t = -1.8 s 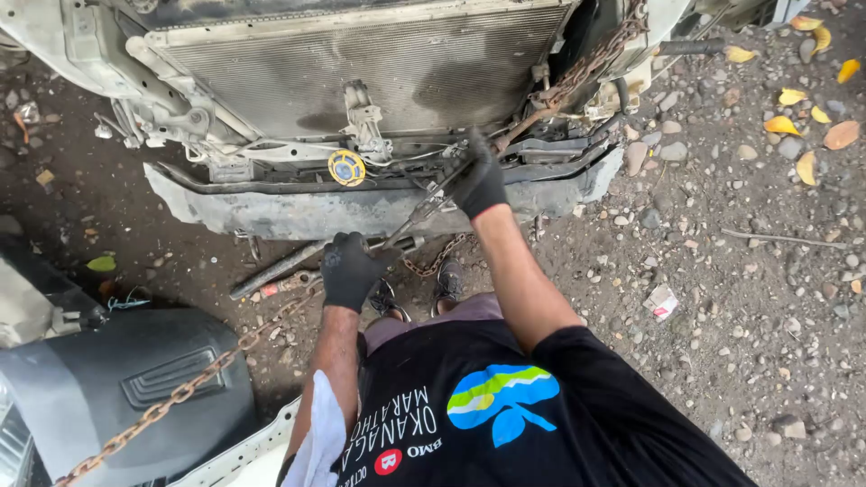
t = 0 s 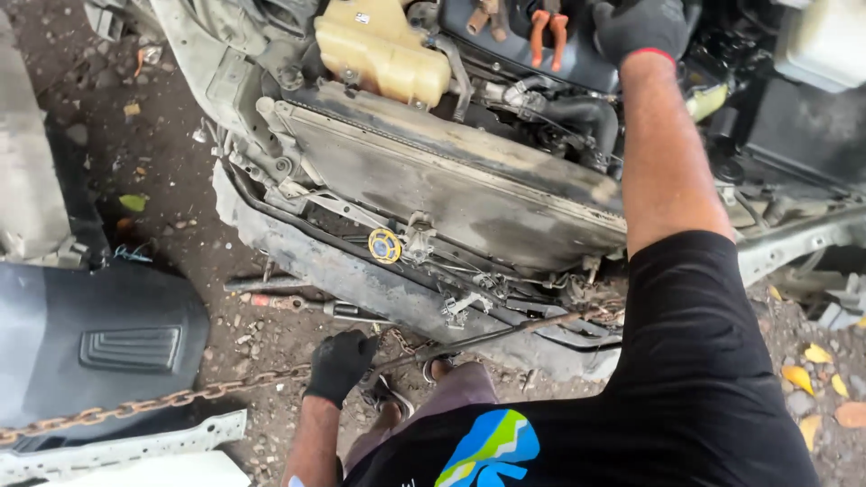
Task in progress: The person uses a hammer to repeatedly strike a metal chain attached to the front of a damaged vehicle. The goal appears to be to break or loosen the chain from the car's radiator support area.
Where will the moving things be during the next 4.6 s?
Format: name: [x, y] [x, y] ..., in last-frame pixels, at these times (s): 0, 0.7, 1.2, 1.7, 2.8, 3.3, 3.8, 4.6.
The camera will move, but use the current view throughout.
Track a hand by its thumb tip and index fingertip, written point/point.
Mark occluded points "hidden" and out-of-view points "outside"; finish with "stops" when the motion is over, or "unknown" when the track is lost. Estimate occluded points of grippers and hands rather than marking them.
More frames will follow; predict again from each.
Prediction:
adjustable wrench with orange handle: hidden hidden [563, 272] [525, 308] [536, 266] [488, 285] [525, 361] [504, 309]
steel turnbuckle with hooks: [480, 338] [487, 329] [471, 322] [447, 320] [465, 332] [474, 325] [485, 302] [494, 299]
left hand: [376, 339]/[364, 350] [382, 324]/[371, 335] [379, 340]/[370, 312] [386, 344]/[376, 318] [390, 326]/[375, 331] [388, 320]/[379, 327] [404, 310]/[389, 316] [399, 312]/[391, 315]

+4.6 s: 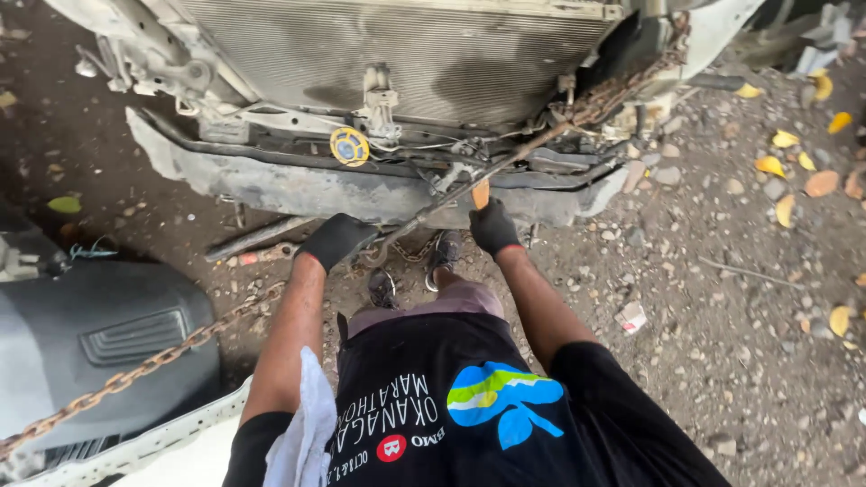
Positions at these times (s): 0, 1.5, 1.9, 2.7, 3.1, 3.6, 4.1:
adjustable wrench with orange handle: [480, 196] [493, 189] [479, 184] [479, 162] [473, 164] [468, 169] [472, 185]
left hand: [377, 229]/[371, 237] [388, 234]/[380, 241] [391, 233]/[381, 237] [384, 210]/[370, 197] [391, 256]/[355, 213] [378, 233]/[375, 237] [386, 245]/[377, 241]
right hand: [473, 212]/[484, 207] [468, 204]/[467, 188] [487, 206]/[484, 210] [475, 171]/[474, 179] [467, 175]/[466, 185] [459, 192]/[460, 194] [477, 230]/[485, 213]

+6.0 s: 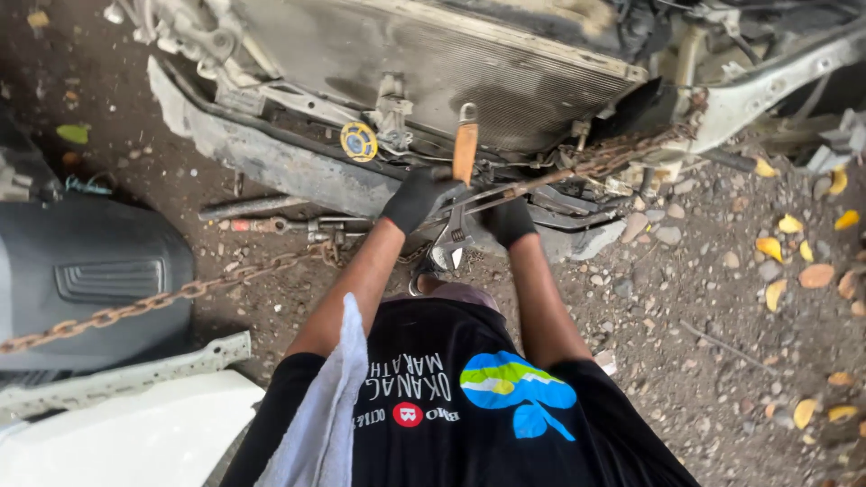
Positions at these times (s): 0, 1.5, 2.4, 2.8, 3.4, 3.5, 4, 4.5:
adjustable wrench with orange handle: [460, 193] [478, 214] [460, 186] [453, 182] [469, 189] [460, 187] [477, 221] [475, 210]
left hand: [463, 187]/[463, 181] [372, 225]/[347, 222] [363, 238]/[359, 231] [369, 232]/[366, 224] [373, 228]/[363, 228] [371, 226]/[360, 226] [373, 227]/[370, 224] [371, 231]/[362, 234]
right hand: [479, 204]/[478, 200] [502, 284]/[501, 275] [496, 138]/[458, 127] [466, 164]/[441, 157] [519, 212]/[462, 186] [493, 225]/[459, 195] [493, 260]/[482, 254] [474, 223]/[481, 213]

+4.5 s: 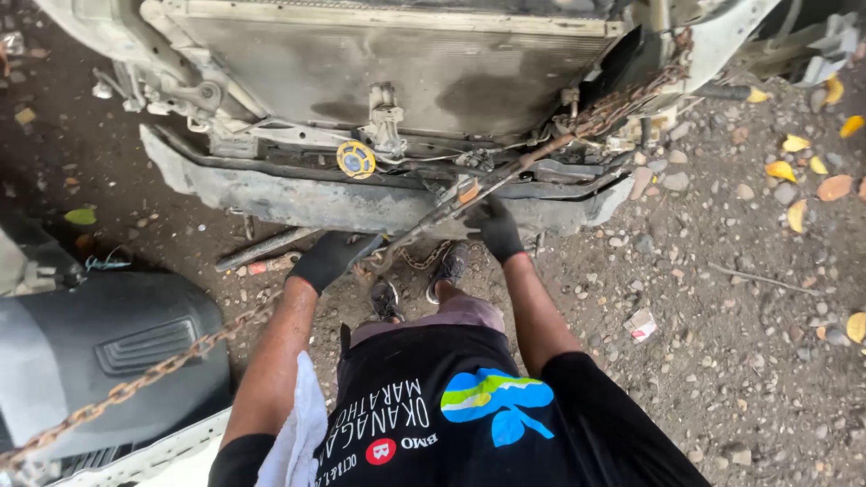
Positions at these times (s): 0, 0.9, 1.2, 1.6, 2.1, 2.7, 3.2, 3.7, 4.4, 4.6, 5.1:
adjustable wrench with orange handle: [471, 198] [462, 180] [464, 193] [483, 192] [488, 192] [454, 182] [456, 172] [440, 181] [484, 181] [497, 196] [486, 198]
steel turnbuckle with hooks: [467, 200] [451, 188] [466, 182] [468, 178] [471, 176] [457, 198] [464, 192] [456, 198] [472, 181] [475, 177] [476, 173]
left hand: [376, 244]/[369, 249] [374, 233]/[358, 244] [374, 239]/[373, 240] [376, 232]/[370, 237] [370, 234]/[363, 239] [364, 247]/[367, 242] [377, 247]/[366, 237] [417, 154]/[420, 161] [414, 209]/[404, 194] [395, 264]/[362, 215] [379, 268]/[356, 230]
right hand: [473, 210]/[477, 199] [453, 180]/[448, 162] [475, 197]/[459, 208] [505, 212]/[492, 231] [509, 248]/[512, 240] [414, 163]/[409, 148] [415, 161]/[409, 145] [427, 183]/[429, 163] [517, 223]/[502, 222] [534, 232]/[519, 229] [517, 239]/[510, 241]

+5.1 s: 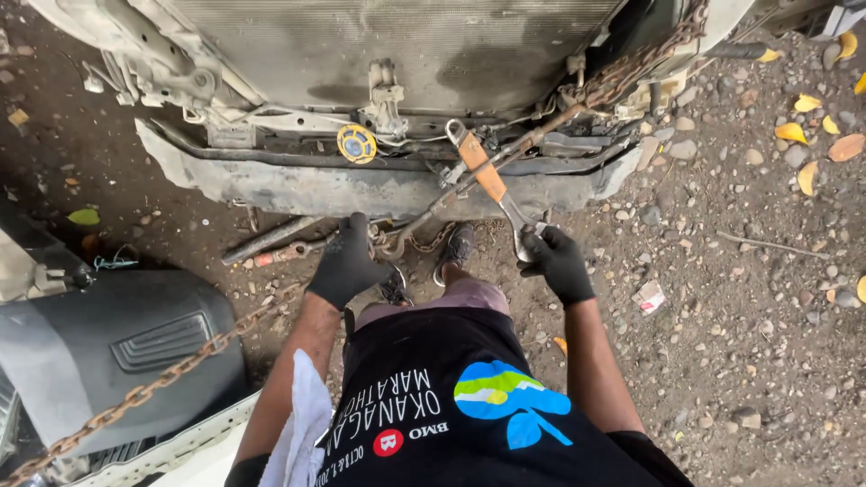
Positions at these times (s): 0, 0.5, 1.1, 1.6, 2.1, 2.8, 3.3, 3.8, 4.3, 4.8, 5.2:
adjustable wrench with orange handle: [497, 191] [477, 180] [470, 163] [479, 173] [505, 199] [482, 174] [479, 144] [469, 138] [474, 136] [474, 155] [492, 154]
steel turnbuckle with hooks: [487, 165] [475, 177] [470, 174] [477, 170] [473, 171] [479, 161] [486, 178] stops
left hand: [389, 266]/[365, 226] [387, 261]/[362, 230] [389, 257]/[365, 223] [383, 254]/[366, 218] [377, 255]/[366, 218] [372, 259]/[364, 224] [385, 264]/[376, 220] [379, 268]/[378, 232] [382, 267]/[380, 229] stops
right hand: [529, 233]/[522, 234] [472, 187]/[470, 178] [496, 154]/[474, 157] [488, 187]/[479, 214] [561, 255]/[547, 272] [476, 209]/[479, 209] [458, 116]/[443, 120] [466, 119]/[453, 108] [491, 117]/[458, 116] [514, 153]/[470, 150] [511, 188]/[484, 161]

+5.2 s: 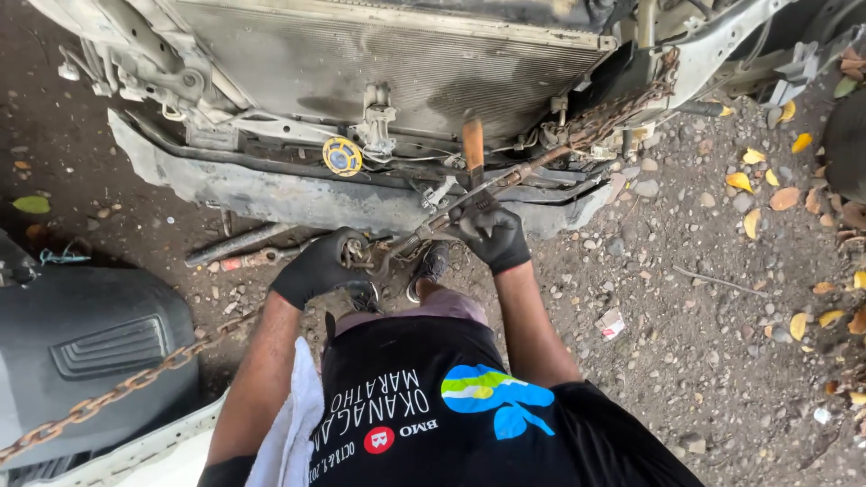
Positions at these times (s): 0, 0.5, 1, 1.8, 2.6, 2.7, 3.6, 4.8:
adjustable wrench with orange handle: [476, 179] [484, 209] [479, 203] [481, 208] [492, 223] [502, 231] [457, 193] [465, 218]
steel turnbuckle with hooks: [474, 198] [467, 192] [465, 199] [447, 216] [465, 201] [468, 198] [459, 195] [450, 217]
left hand: [367, 281]/[364, 240] [361, 272]/[361, 239] [358, 273]/[361, 245] [363, 278]/[367, 254] [356, 277]/[362, 255] [352, 275]/[363, 251] [347, 270]/[354, 249] [355, 276]/[365, 253]
right hand: [493, 212]/[468, 185] [507, 249]/[482, 248] [488, 239]/[485, 236] [438, 148]/[450, 132] [521, 258]/[521, 255] [541, 294]/[538, 282] [441, 199]/[446, 183] [438, 180]/[450, 162]

